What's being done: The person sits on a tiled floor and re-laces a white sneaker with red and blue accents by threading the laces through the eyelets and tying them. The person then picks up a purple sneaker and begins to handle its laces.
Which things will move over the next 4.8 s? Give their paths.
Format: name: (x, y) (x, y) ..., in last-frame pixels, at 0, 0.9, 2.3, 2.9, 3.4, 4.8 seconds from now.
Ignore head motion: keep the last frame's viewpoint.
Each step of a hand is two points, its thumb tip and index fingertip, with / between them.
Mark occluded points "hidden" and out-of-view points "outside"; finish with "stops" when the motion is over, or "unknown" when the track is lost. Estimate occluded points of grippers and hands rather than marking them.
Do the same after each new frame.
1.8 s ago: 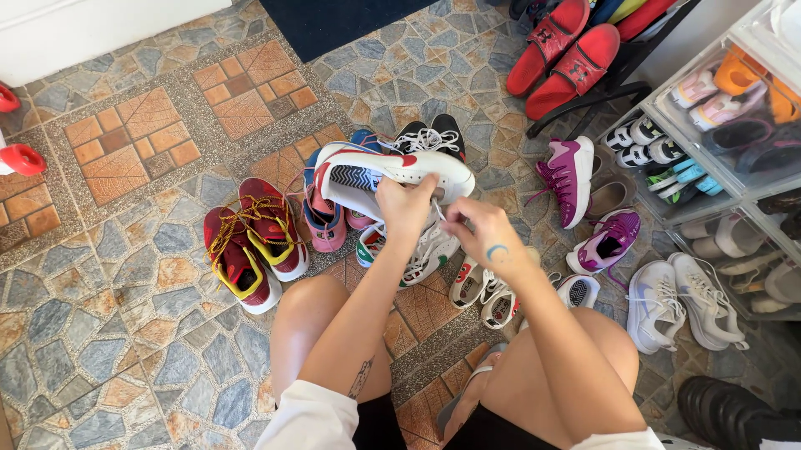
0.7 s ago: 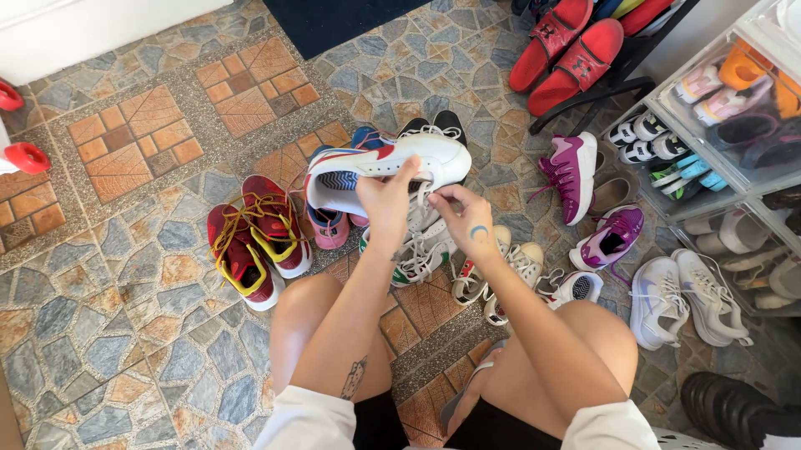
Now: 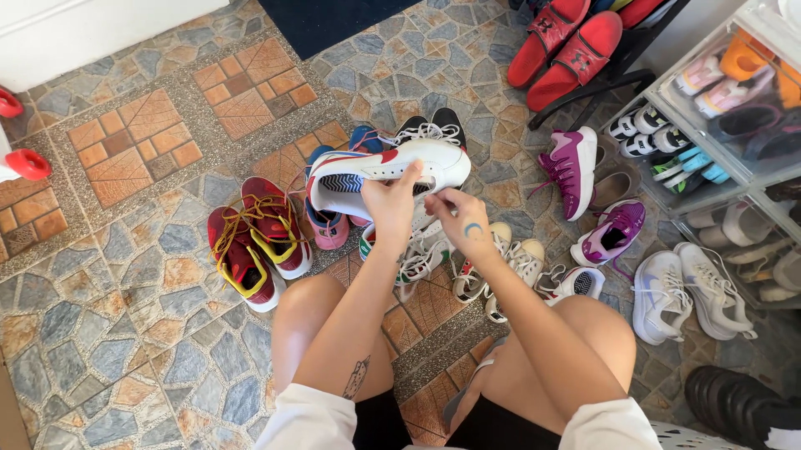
white sneaker with red and blue accents: (388, 176) (412, 256) (431, 276) (609, 311) (652, 305) (602, 304)
left hand: (417, 165)/(409, 159) (418, 227)/(427, 229) (431, 255)/(439, 259) (611, 289)/(632, 301) (630, 301)/(661, 310) (620, 264)/(622, 277)
right hand: (427, 202)/(433, 204) (528, 220)/(525, 219) (520, 254)/(517, 252) (725, 290)/(727, 286) (679, 297)/(682, 295) (592, 308)/(595, 299)

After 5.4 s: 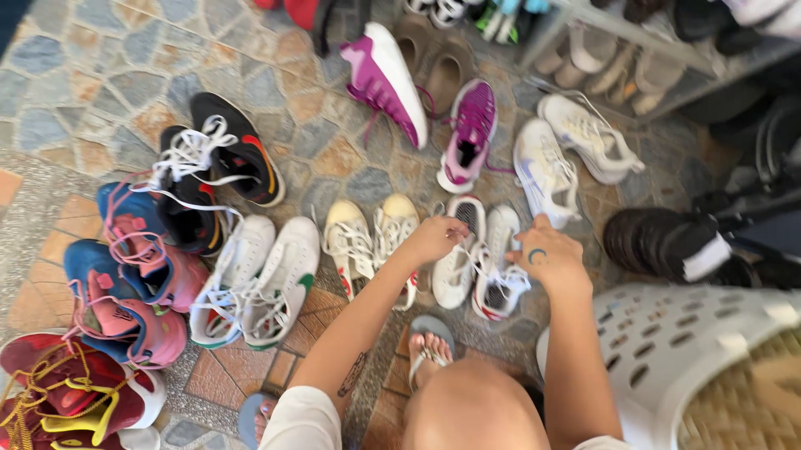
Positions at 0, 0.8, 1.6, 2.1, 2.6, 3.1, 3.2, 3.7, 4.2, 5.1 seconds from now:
purple sneaker: (387, 85) (390, 144) (326, 354) (323, 347) (325, 346) (316, 348) (320, 350) (320, 350) (320, 350) (335, 334)
left hand: (462, 236)/(466, 231) (308, 234)/(286, 192) (283, 433)/(288, 399) (286, 386)/(287, 353) (275, 380)/(278, 357) (281, 365)/(278, 361) (293, 336)/(291, 328) outside outside outside
right hand: (509, 255)/(516, 242) (423, 175)/(420, 164) (361, 324)/(359, 317) (333, 300)/(340, 279) (344, 339)/(340, 320) (395, 299)/(394, 297) (401, 277)/(398, 274) (357, 318)/(353, 309) (244, 365)/(244, 351) (306, 359)/(293, 356)

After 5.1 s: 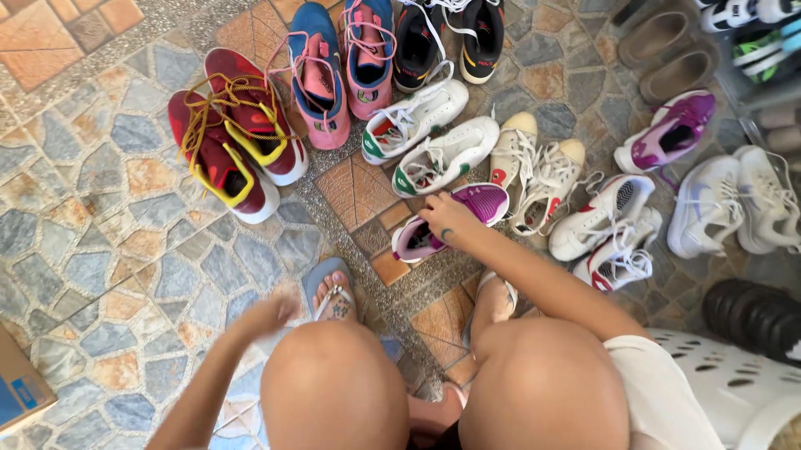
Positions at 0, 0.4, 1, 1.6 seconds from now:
purple sneaker: (451, 221) (440, 232) (438, 228) (459, 200)
cream sneaker with red heart: (511, 156) (511, 156) (505, 153) (525, 87)
cream sneaker with red heart: (548, 188) (548, 188) (543, 173) (560, 106)
left hand: (298, 304)/(296, 292) (424, 260)/(413, 212) (417, 237)/(423, 207) (439, 216)/(444, 182)
right hand: (432, 223)/(420, 214) (448, 230)/(435, 215) (495, 204)/(507, 202) (510, 175)/(514, 166)

